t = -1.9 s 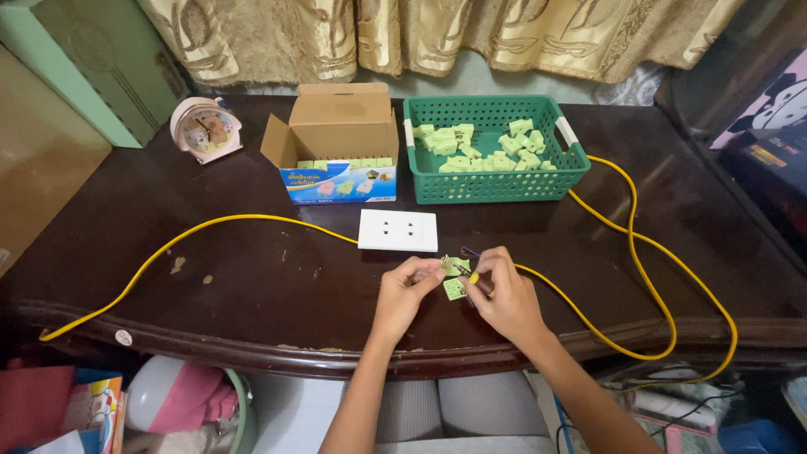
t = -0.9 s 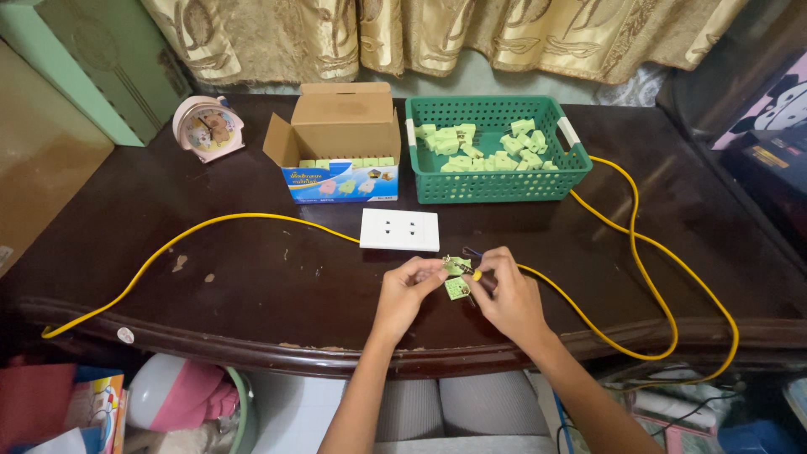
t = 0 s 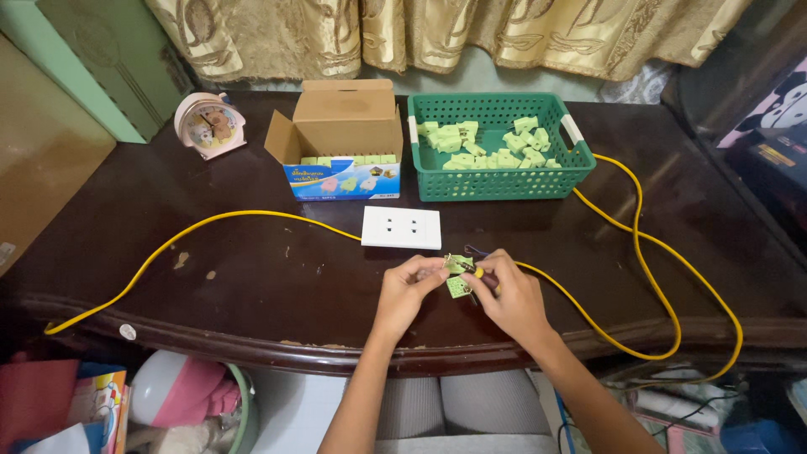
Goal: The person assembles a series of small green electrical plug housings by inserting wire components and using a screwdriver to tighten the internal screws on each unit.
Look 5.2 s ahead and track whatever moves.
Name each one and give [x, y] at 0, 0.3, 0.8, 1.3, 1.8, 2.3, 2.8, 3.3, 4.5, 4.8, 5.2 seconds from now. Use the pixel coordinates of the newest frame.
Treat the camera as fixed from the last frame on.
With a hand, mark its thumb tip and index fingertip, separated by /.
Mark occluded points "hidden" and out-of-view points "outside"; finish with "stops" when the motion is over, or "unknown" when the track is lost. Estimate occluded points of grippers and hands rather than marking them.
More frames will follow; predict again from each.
small metal plug prong: [448, 260] [447, 261] [447, 264] [448, 260] [453, 280] [454, 279] hidden hidden hidden hidden hidden
small metal plug prong: [474, 299] [474, 299] [474, 299] [474, 299] [474, 299] [474, 299] [463, 284] [452, 271] [444, 267] stops
left hand: [449, 275]/[450, 262] [448, 275]/[449, 262] [448, 278]/[450, 266] [446, 269]/[447, 258] [442, 286]/[452, 282] [445, 285]/[452, 281] [475, 301]/[463, 303] [445, 273]/[449, 268] [442, 272]/[443, 261] stops
right hand: [465, 278]/[479, 268] [470, 273]/[475, 274] [477, 266]/[491, 295] [481, 264]/[488, 294] [492, 257]/[488, 276] [490, 258]/[486, 274] [487, 260]/[484, 273] [474, 281]/[490, 266] [465, 282]/[476, 257] [466, 278]/[477, 269] [469, 269]/[468, 256]

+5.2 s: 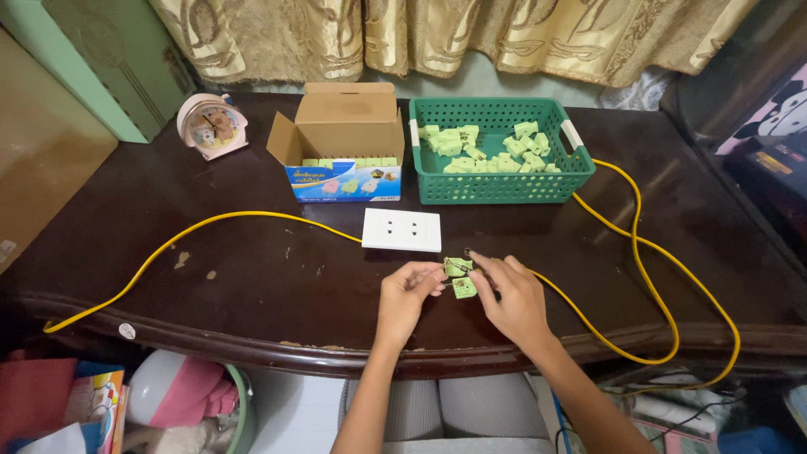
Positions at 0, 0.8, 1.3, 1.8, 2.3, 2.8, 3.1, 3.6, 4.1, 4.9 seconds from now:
right hand: [470, 272]/[469, 260] [469, 278]/[476, 271] [462, 285]/[471, 262] [470, 284]/[482, 277] [470, 276]/[469, 268] [465, 285]/[475, 276] [471, 275]/[470, 264] [467, 287]/[479, 275] stops

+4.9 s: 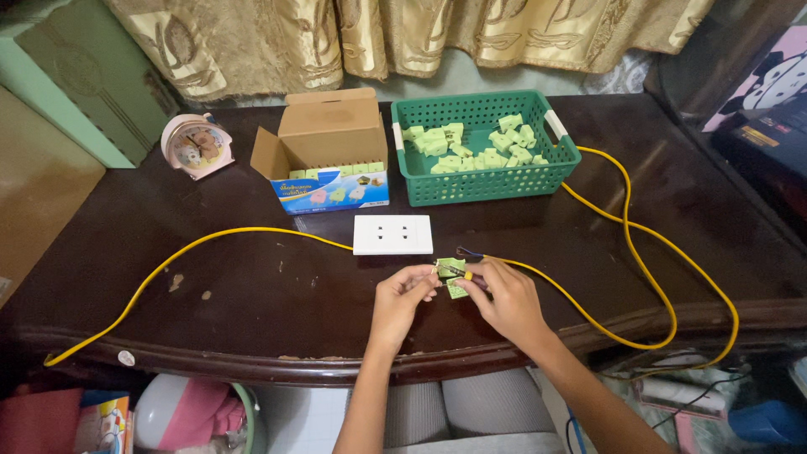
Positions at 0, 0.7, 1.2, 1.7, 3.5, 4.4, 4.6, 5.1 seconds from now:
red and yellow screwdriver: [474, 279] [472, 278] [488, 270] [510, 254] [534, 244] stops
green plug housing cover half: [450, 267] [450, 267] [450, 267] [450, 267] [450, 267] [455, 278] [455, 278] [442, 246]
small metal plug prong: [436, 269] [438, 274] [444, 279] [450, 290] hidden hidden hidden [434, 293]
left hand: [436, 281]/[437, 269] [436, 284]/[439, 272] [444, 287]/[443, 275] [443, 300]/[453, 298] [450, 298]/[451, 285] [449, 299]/[440, 274] [449, 298]/[439, 270] [451, 297]/[434, 264]
right hand: [461, 281]/[467, 272] [468, 278]/[466, 280] [476, 267]/[482, 267] [496, 251]/[511, 246] [727, 146]/[782, 102] [452, 283]/[454, 273] [449, 288]/[451, 275] [443, 258]/[441, 232]

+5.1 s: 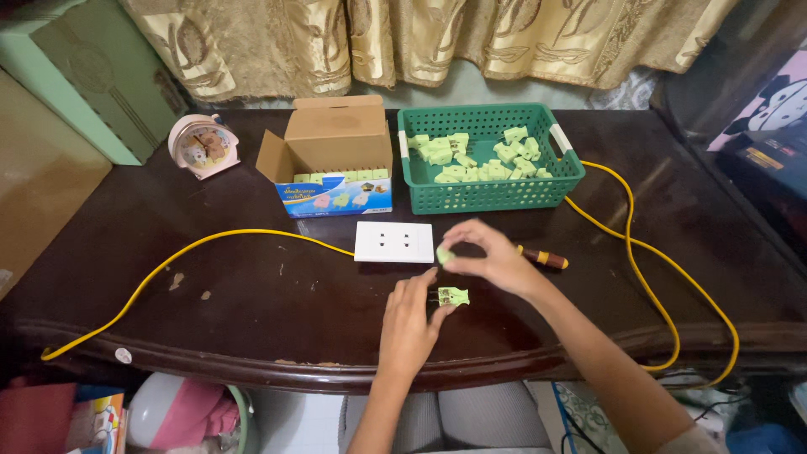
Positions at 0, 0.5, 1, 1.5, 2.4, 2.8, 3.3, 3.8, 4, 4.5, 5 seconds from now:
green plug housing base half: [453, 296] [453, 296] [452, 298] [463, 293] [449, 283] [432, 272] [407, 261] [423, 266] [427, 268] [418, 266] [411, 266]
green plug housing cover half: [445, 255] [454, 294] [452, 295] [462, 290] [449, 282] [432, 272] [409, 261] [425, 266] [428, 268] [420, 266] [413, 267]
small metal plug prong: [436, 293] [436, 293] [438, 291] [452, 277] [452, 262] [432, 256] [405, 242] [429, 249] [432, 250] [422, 245] [412, 245]
small metal plug prong: [436, 300] [436, 300] [438, 299] [447, 282] [442, 262] [429, 258] [399, 243] [423, 248] [426, 250] [413, 246] [406, 246]
left hand: [452, 306]/[437, 272] [405, 297]/[418, 273] [416, 293]/[426, 280] [429, 290]/[430, 290] [441, 284]/[441, 274] [435, 285]/[433, 271] [404, 269]/[404, 259] [420, 274]/[422, 262] [424, 275]/[427, 263] [412, 272]/[422, 264] [406, 271]/[413, 264]
right hand: [445, 266]/[444, 240] [443, 308]/[448, 300] [446, 311]/[452, 303] [462, 298]/[460, 281] [459, 282]/[452, 270] [446, 295]/[437, 275] [421, 299]/[427, 295] [433, 275]/[438, 276] [433, 272]/[439, 272] [460, 264]/[465, 260] [516, 262]/[521, 258]

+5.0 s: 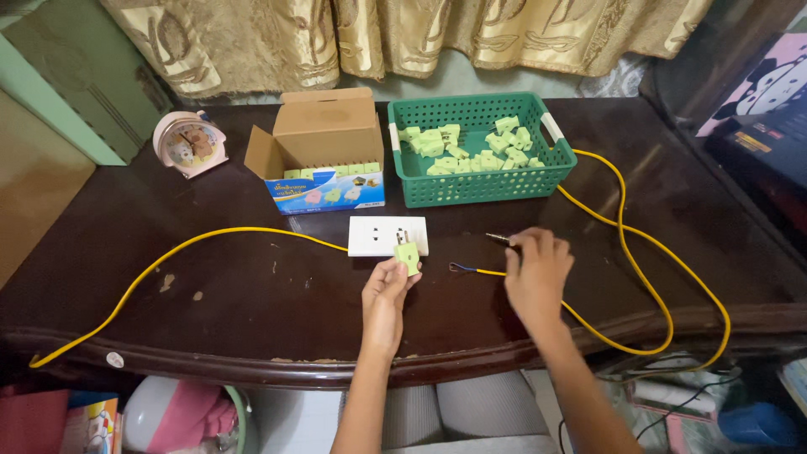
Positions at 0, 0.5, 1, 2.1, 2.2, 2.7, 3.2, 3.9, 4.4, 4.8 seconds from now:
red and yellow screwdriver: [522, 243] [472, 263] [446, 275] [453, 277] [454, 278] [455, 273] [457, 271] [458, 274] [459, 280] [455, 280]
small metal plug prong: [406, 237] [407, 236] [412, 238] [425, 241] stops
small metal plug prong: [400, 238] [400, 237] [406, 239] [422, 242] [423, 243] [422, 242] [423, 243] stops
left hand: [401, 263]/[407, 256] [402, 263]/[404, 254] [406, 265]/[407, 254] [416, 271]/[413, 255] stops
right hand: [510, 251]/[515, 246] [462, 271]/[467, 253] [438, 285]/[444, 273] [434, 293]/[451, 260] [439, 292]/[454, 270] [441, 266]/[447, 252] [445, 267]/[446, 272] [446, 268]/[452, 274] [443, 293]/[457, 280] [446, 266]/[453, 291]

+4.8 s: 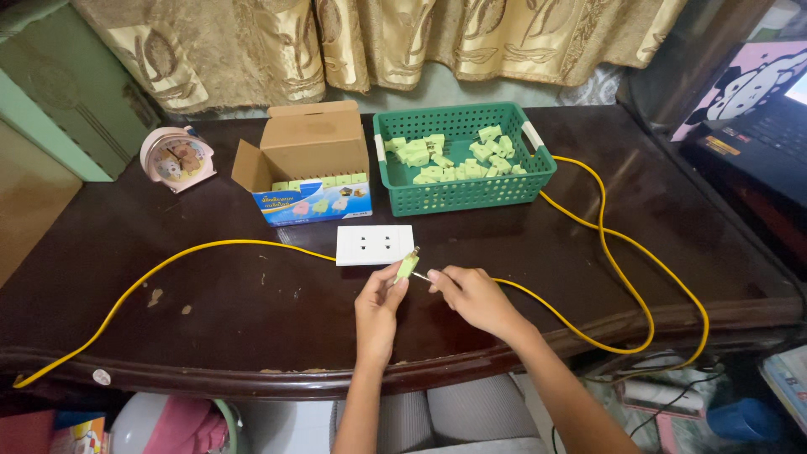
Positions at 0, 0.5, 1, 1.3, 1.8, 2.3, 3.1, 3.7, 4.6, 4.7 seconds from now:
red and yellow screwdriver: [440, 285] [440, 289] [437, 289] [439, 290] [441, 293] [442, 292] [436, 292] [439, 293] [445, 304] [444, 301]
right hand: [432, 272]/[440, 297] [424, 297]/[432, 295] [427, 280]/[420, 302] [427, 295]/[433, 291] [432, 281]/[429, 302] [426, 297]/[434, 293] [432, 282]/[429, 301] [431, 288]/[431, 301] stops

